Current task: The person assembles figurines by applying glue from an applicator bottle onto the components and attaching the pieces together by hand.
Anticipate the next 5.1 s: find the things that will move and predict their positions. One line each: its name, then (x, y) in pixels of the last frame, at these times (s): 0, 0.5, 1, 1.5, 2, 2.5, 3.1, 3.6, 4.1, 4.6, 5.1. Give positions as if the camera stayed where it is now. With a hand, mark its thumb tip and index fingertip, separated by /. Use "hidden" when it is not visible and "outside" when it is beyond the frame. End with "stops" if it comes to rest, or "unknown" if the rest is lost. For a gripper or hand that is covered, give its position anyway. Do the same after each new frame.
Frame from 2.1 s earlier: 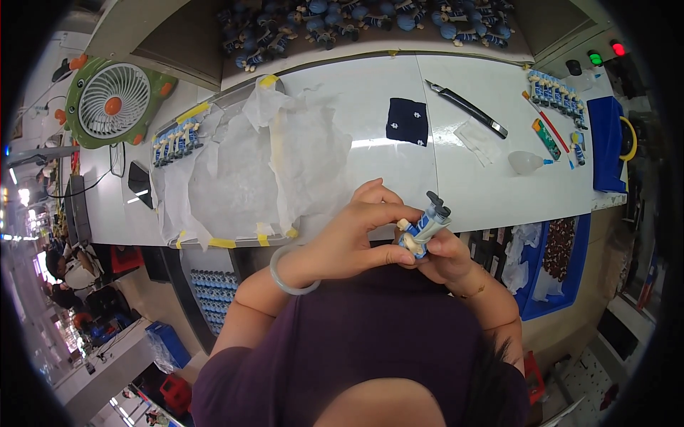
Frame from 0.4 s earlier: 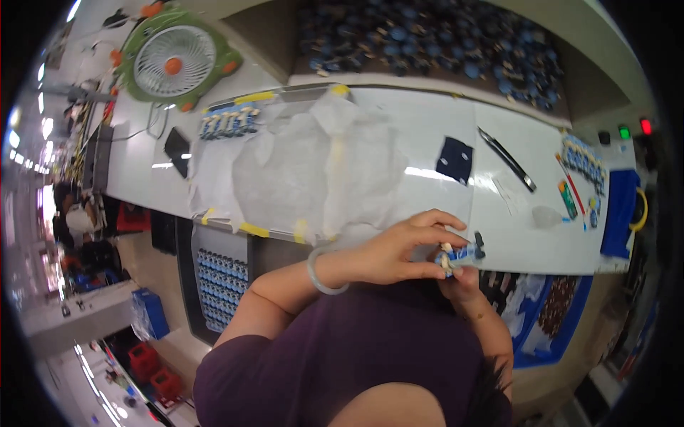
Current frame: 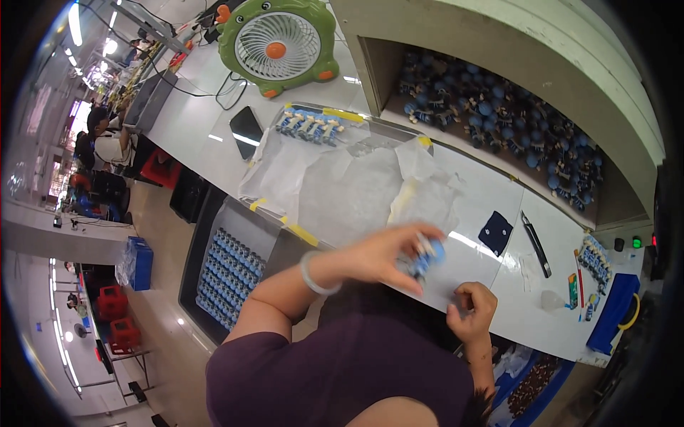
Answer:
blue-haired figurine: (424, 257) (348, 139) (345, 134) hidden hidden hidden (347, 135) stops
blue-haired figurine: hidden hidden hidden hidden hidden hidden (446, 277) (453, 277) (454, 278) (474, 277) (473, 277)
white tissue paper sheet: (427, 208) (427, 208) (427, 208) (427, 208) (427, 208) (427, 208) (427, 208) (427, 208) (427, 208) (427, 208) (379, 186)
left hand: (418, 286)/(437, 240) (343, 157)/(356, 123) (338, 153)/(355, 124) (491, 112)/(500, 99) (540, 88)/(544, 77) (518, 93)/(521, 81) (428, 289)/(445, 282) (438, 286)/(447, 272) (441, 286)/(449, 273) (414, 271)/(446, 249) (362, 203)/(371, 166)
right hand: (448, 306)/(460, 299) (459, 290)/(464, 293) (456, 288)/(461, 292) (454, 288)/(458, 291) (451, 285)/(455, 289) (454, 283)/(457, 286) (452, 287)/(457, 280) (447, 285)/(459, 268) (449, 286)/(460, 270) (467, 282)/(475, 269) (465, 283)/(473, 270)

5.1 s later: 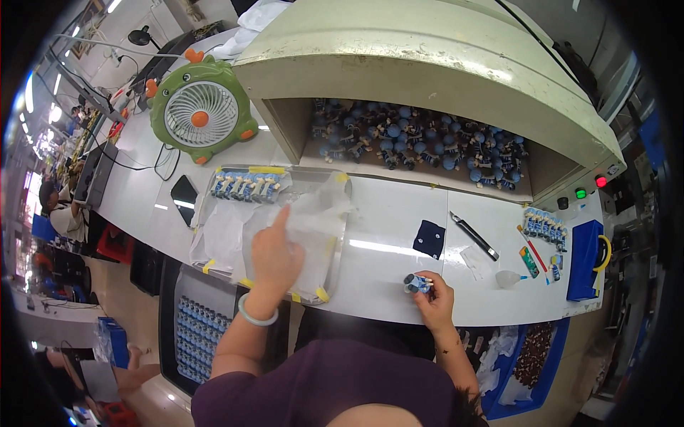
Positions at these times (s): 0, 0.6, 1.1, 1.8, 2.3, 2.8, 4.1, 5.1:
blue-haired figurine: (419, 284) (414, 285) (416, 284) (407, 288) (411, 302) (411, 308) (396, 306) (395, 296)
white tissue paper sheet: (305, 230) (307, 223) (296, 229) (355, 253) stops
left hand: (296, 248)/(294, 214) (297, 259)/(313, 237) (297, 236)/(284, 219) (342, 252)/(351, 228) (396, 320)/(404, 297) (395, 326)/(408, 307) (401, 331)/(406, 313) (404, 320)/(402, 307)
right hand: (413, 292)/(416, 278) (409, 293)/(414, 279) (410, 292)/(414, 277) (407, 295)/(413, 277) (423, 314)/(426, 284) (420, 311)/(422, 285) (488, 301)/(501, 283) (494, 282)/(510, 271)

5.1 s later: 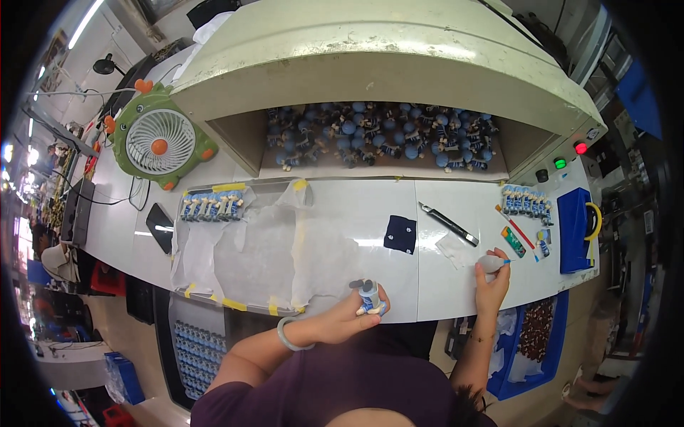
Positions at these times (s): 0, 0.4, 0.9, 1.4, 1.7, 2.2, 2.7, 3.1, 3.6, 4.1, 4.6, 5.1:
blue-haired figurine: (369, 298) (366, 271) hidden hidden hidden hidden hidden hidden hidden hidden hidden hidden
blue-haired figurine: hidden hidden hidden hidden hidden (372, 200) (393, 305) (386, 301) (386, 308) (380, 303) (381, 302) (380, 296)
left hand: (381, 322)/(379, 308) (364, 282)/(362, 260) (402, 88)/(400, 73) (414, 85)/(413, 73) (396, 93)/(393, 81) (362, 212)/(366, 194) (386, 309)/(393, 291) (383, 299)/(386, 289) (383, 308)/(384, 295) (377, 303)/(380, 291) (372, 301)/(375, 285) (366, 297)/(368, 279)
right hand: (479, 267)/(495, 253) (481, 265)/(495, 252) (481, 267)/(490, 258) (482, 265)/(489, 257) (480, 267)/(488, 258) (480, 269)/(500, 251) (481, 269)/(500, 252) (480, 265)/(496, 250) (507, 274)/(530, 257) (532, 250)/(535, 231) (394, 306)/(400, 282) (385, 313)/(388, 295)

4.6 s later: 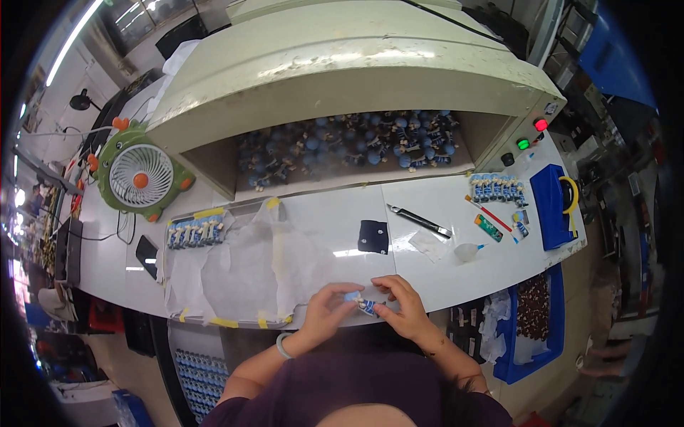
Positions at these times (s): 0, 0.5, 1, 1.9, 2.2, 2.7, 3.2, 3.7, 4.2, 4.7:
blue-haired figurine: (362, 304) (361, 299) (385, 278) (366, 293) (370, 297) (374, 305) (367, 308) (360, 304) stops
glue bottle with blue tip: (466, 252) (466, 252) (466, 252) (466, 252) (466, 252) (466, 252) (466, 252) (466, 252) (468, 248) (404, 311)
left hand: (353, 305)/(354, 290) (348, 302)/(347, 285) (354, 301)/(352, 278) (348, 296)/(351, 273) (351, 304)/(352, 278) (351, 303)/(376, 296) (363, 335)/(383, 324) (364, 326)/(370, 307) (364, 328)/(367, 308) (366, 326)/(365, 303)
right hand: (375, 306)/(377, 284) (368, 315)/(369, 297) (390, 295)/(393, 278) (373, 314)/(384, 289) (376, 317)/(389, 287) (388, 306)/(387, 286) (376, 292)/(363, 277) (494, 263)/(513, 246) (467, 257)/(476, 242) (403, 324)/(407, 305)

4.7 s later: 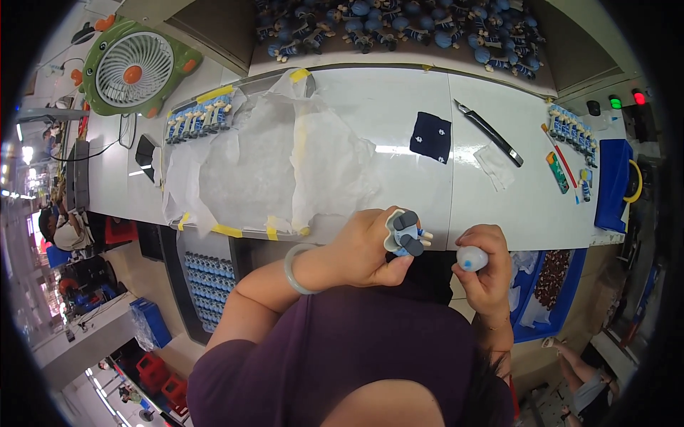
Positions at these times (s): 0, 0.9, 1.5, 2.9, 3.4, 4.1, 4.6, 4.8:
blue-haired figurine: (405, 234) (410, 234) hidden (407, 237) (405, 238) (397, 219) (404, 205) (392, 206)
glue bottle with blue tip: (471, 258) (484, 255) (486, 263) (484, 260) (487, 262) (512, 247) (539, 190) (535, 186)
right hand: (453, 267)/(465, 242) (491, 256)/(488, 243) (493, 265)/(485, 255) (489, 266)/(486, 258) (495, 267)/(488, 257) (513, 250)/(523, 231) (526, 191)/(535, 182) (544, 195)/(550, 173)

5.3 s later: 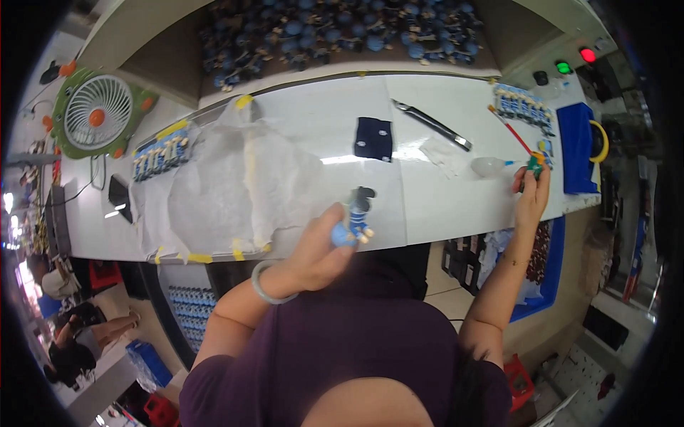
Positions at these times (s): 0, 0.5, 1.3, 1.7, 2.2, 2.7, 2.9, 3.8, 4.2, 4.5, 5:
blue-haired figurine: (355, 218) (352, 224) (355, 227) (354, 226) (359, 226) (359, 221) (361, 220) (382, 226) (388, 231) (390, 232) (379, 232)
green lighter: (534, 163) (526, 172) (525, 171) (524, 171) (512, 161) (517, 170) stops
left hand: (351, 249)/(350, 231) (348, 255)/(355, 235) (347, 257)/(356, 237) (346, 256)/(355, 238) (352, 254)/(352, 236) (354, 250)/(363, 216) (355, 250)/(365, 214) (370, 248)/(371, 218) (377, 251)/(374, 221) (379, 261)/(379, 217) (377, 256)/(375, 223)
right hand: (532, 168)/(525, 162) (534, 163)/(526, 177) (535, 163)/(527, 177) (532, 162)/(524, 174) (513, 165)/(522, 153) (484, 164)/(493, 158) (486, 163)/(494, 156) (451, 224)/(469, 196) (401, 242)/(409, 212) (411, 242)/(415, 224) (394, 250)/(396, 230)

